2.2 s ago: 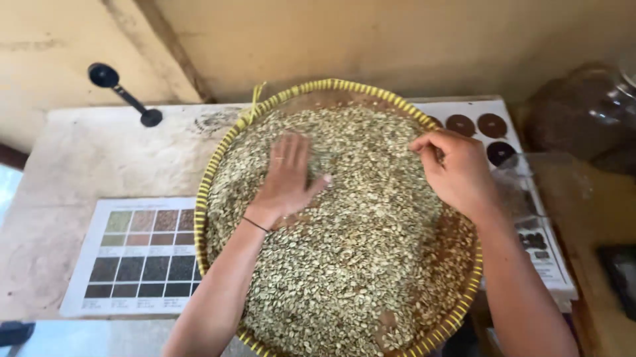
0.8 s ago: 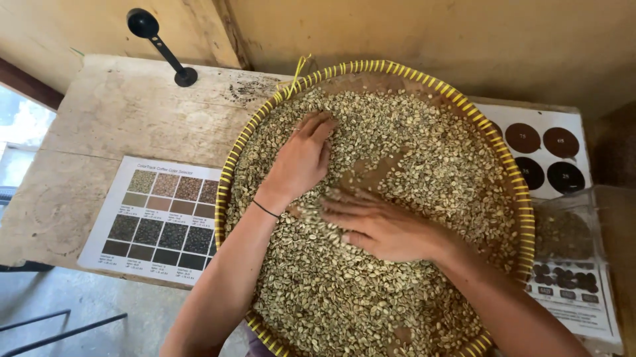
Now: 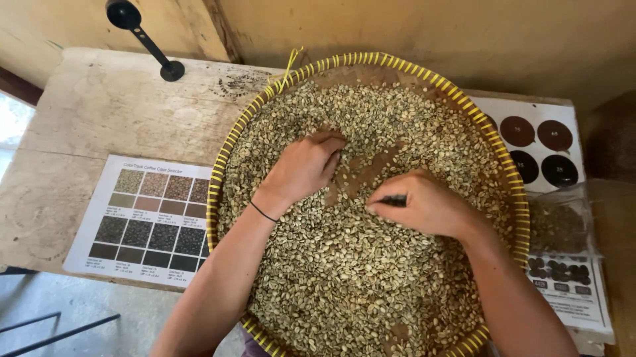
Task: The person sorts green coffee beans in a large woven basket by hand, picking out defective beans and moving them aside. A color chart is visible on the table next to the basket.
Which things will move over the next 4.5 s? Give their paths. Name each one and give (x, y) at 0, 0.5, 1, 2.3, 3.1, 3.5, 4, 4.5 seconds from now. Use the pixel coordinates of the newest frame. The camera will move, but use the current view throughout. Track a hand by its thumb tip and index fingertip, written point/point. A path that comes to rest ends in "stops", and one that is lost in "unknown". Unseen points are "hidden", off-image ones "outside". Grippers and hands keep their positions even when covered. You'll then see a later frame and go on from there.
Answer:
left hand: (338, 159)/(343, 152) (330, 148)/(335, 140) (322, 145)/(317, 112) (362, 153)/(361, 147) (352, 150)/(350, 142) (357, 148)/(360, 134) (369, 152)/(371, 146) (368, 140)/(361, 138)
right hand: (376, 206)/(370, 205) (408, 147)/(416, 121) (387, 188)/(374, 185) (399, 136)/(396, 129) (376, 146)/(370, 144) (397, 145)/(389, 143) (414, 125)/(408, 120) (390, 148)/(384, 142)

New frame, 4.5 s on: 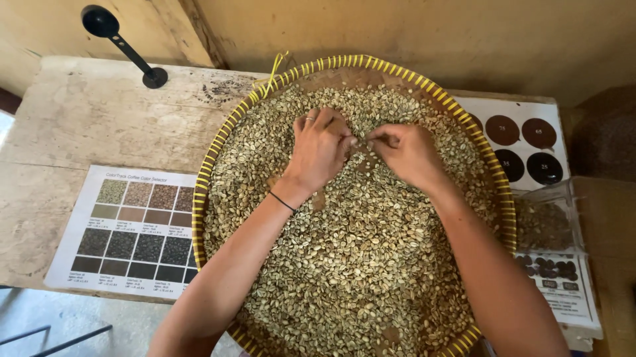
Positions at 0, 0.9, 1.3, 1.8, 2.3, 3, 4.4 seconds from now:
left hand: (354, 142)/(347, 141) (366, 155)/(369, 145) (345, 139)/(352, 125) (369, 122)/(371, 118) (390, 130)/(394, 125) (363, 151)/(364, 152) (402, 203)/(407, 199)
right hand: (376, 150)/(370, 144) (377, 130)/(371, 145) (397, 116)/(395, 138) (387, 136)/(385, 131) (397, 109)/(388, 128) (405, 104)/(402, 133) (412, 111)/(432, 145)

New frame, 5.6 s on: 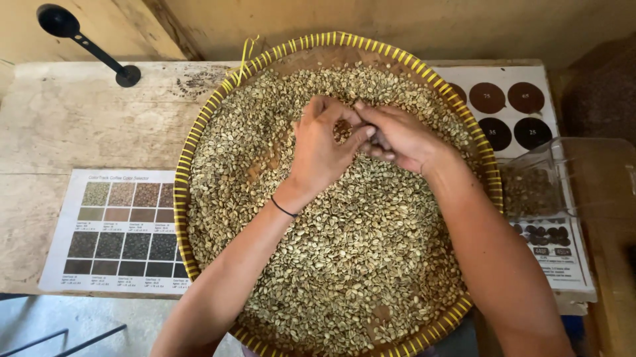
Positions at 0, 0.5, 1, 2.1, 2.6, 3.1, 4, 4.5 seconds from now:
left hand: (367, 131)/(355, 128) (426, 239)/(434, 205) (360, 172)/(365, 143) (375, 191)/(371, 190) (366, 148)/(363, 147) (370, 182)/(377, 175) (355, 147)/(357, 146) (375, 177)/(382, 174)
right hand: (360, 102)/(349, 130) (380, 87)/(394, 126) (380, 93)/(395, 128) (371, 100)/(384, 127) (354, 116)/(353, 152) (375, 94)/(386, 129) (356, 124)/(350, 145) (376, 92)/(385, 132)

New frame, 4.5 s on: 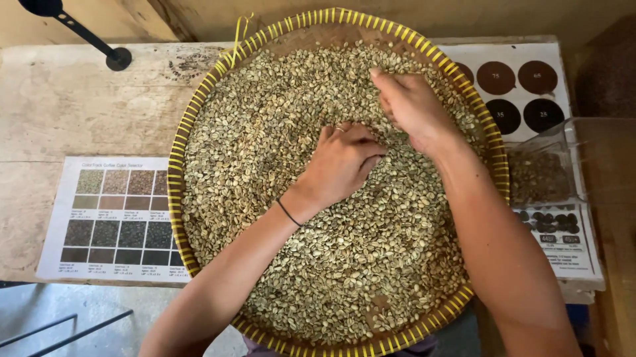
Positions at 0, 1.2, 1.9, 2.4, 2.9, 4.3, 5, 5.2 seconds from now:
left hand: (376, 161)/(383, 158) (368, 148)/(370, 144) (327, 130)/(317, 99) (336, 168)/(341, 160) (336, 139)/(338, 135) (350, 146)/(349, 142) (329, 140)/(315, 101) (334, 144)/(315, 107)
right hand: (376, 70)/(386, 114) (358, 97)/(373, 132) (368, 76)/(378, 114) (366, 88)/(386, 124) (344, 117)/(345, 143) (343, 102)/(357, 139) (337, 122)/(365, 153) (433, 113)/(444, 145)

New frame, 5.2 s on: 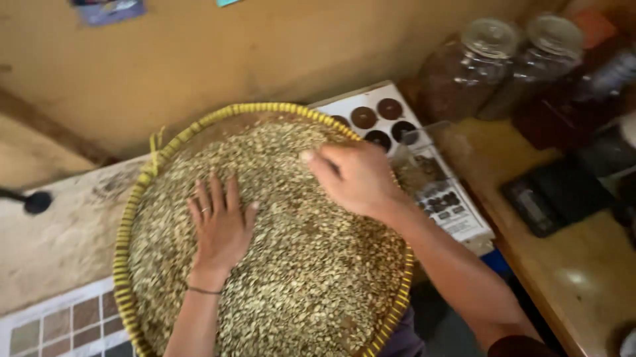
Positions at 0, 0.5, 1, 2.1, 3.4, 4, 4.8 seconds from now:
pile of green coffee beans: (264, 238) (266, 240) (270, 245) (262, 245) (275, 239) stops
left hand: (257, 205)/(233, 181) (259, 206)/(236, 179) (228, 196)/(207, 179) (203, 200)/(202, 178) (258, 240)/(264, 236) (264, 263)/(265, 254) (273, 261)/(269, 256)
right hand: (307, 160)/(327, 178) (413, 139)/(413, 133) (297, 271)/(308, 211) (267, 347)/(228, 316) (280, 199)/(274, 193) (288, 247)/(282, 245) (287, 249)/(285, 243)

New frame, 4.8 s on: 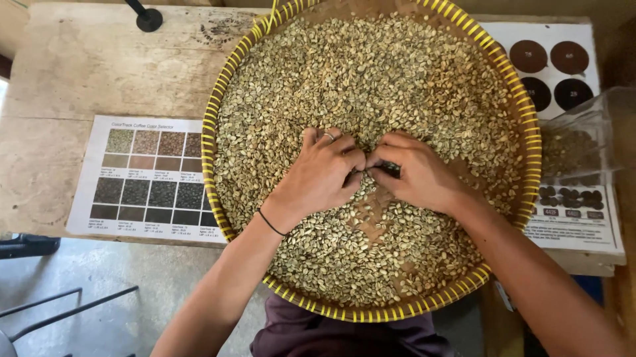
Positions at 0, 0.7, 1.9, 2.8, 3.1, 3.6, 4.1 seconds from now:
left hand: (360, 179)/(356, 172) (343, 157)/(338, 154) (344, 166)/(343, 168) (345, 169)/(344, 170) (350, 166)/(349, 165) (366, 177)/(368, 172) (359, 173)/(362, 169)
right hand: (374, 175)/(374, 168) (368, 180)/(364, 178) (372, 188)/(368, 181) (396, 158)/(385, 153) (387, 162)/(381, 163) (404, 153)/(396, 152) (404, 168)/(401, 166)

